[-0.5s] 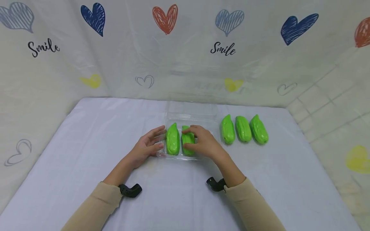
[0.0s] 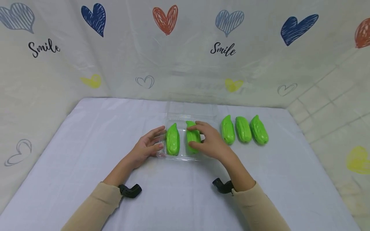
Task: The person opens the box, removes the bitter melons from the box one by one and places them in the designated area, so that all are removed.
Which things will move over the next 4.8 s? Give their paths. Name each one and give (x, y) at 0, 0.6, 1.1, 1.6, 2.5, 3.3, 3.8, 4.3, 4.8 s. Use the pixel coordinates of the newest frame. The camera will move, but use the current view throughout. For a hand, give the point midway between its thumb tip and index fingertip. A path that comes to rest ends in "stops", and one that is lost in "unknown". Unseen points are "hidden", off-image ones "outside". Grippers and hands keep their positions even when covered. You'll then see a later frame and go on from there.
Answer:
green bitter melon: (194, 138) (202, 135) (209, 135) (215, 136) (228, 139) (237, 144) (243, 147) (243, 151) (244, 153)
right hand: (193, 137) (201, 135) (208, 135) (215, 136) (228, 140) (238, 145) (243, 148) (244, 151) (244, 154)

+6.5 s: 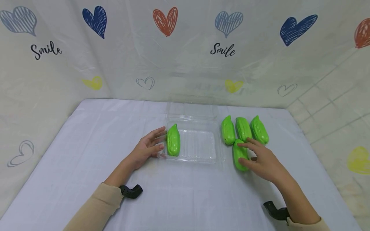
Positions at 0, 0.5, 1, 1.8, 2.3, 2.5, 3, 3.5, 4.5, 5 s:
right hand: (243, 153) (239, 147) (227, 140) (207, 137) (197, 137) (193, 137) (187, 140) (182, 142) (174, 144) (175, 143)

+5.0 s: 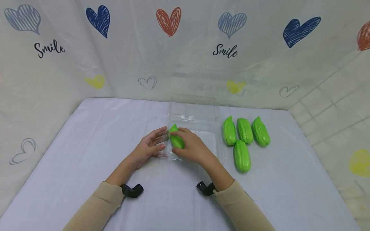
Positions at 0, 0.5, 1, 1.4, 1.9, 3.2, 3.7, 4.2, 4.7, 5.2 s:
green bitter melon: (177, 139) (178, 140) (181, 138) (186, 137) (193, 131) (201, 132) (200, 133) (206, 133) (217, 136) (225, 138)
right hand: (176, 142) (178, 142) (181, 141) (185, 139) (194, 129) (199, 129) (199, 125) (206, 128) (217, 132) (225, 133)

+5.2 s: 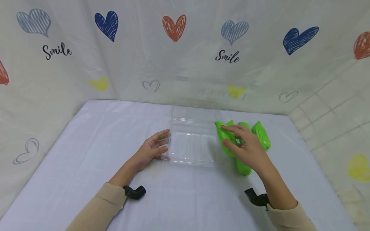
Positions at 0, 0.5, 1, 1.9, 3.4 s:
green bitter melon: (228, 139) (236, 141) (244, 145) (255, 156) (264, 162)
right hand: (228, 135) (236, 137) (245, 141) (256, 147) (269, 154)

